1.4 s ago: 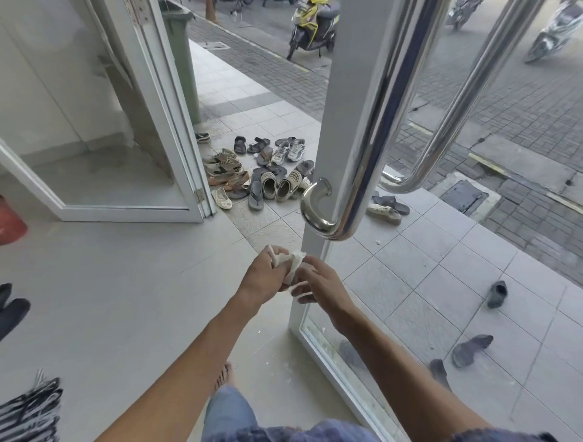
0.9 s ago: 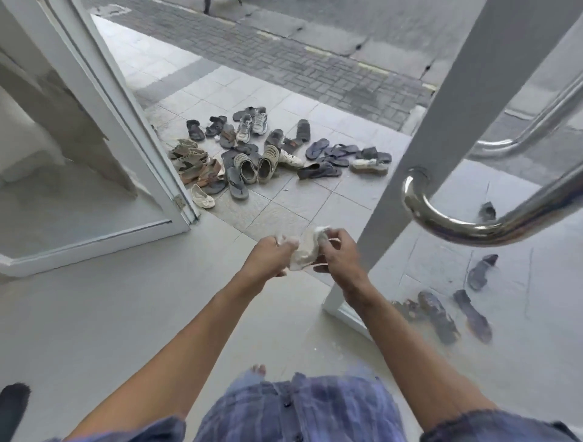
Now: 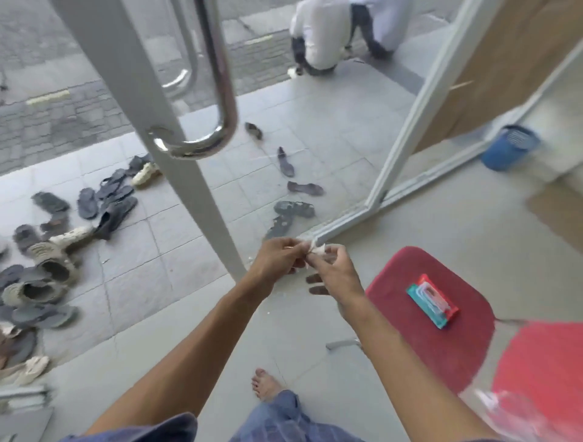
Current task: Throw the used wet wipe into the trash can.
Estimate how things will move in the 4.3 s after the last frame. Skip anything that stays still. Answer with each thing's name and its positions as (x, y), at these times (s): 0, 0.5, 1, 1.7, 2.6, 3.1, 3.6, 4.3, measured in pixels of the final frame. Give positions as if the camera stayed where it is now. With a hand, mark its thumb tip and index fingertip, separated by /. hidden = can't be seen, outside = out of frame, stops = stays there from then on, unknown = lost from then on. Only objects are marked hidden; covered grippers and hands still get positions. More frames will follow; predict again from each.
crumpled white wet wipe: (315, 249) outside outside outside outside outside outside (573, 86)
left hand: (311, 242)/(312, 252) outside outside outside outside outside outside (575, 72)/(569, 76)
right hand: (306, 251)/(319, 250) outside outside outside outside outside outside (577, 85)/(574, 86)

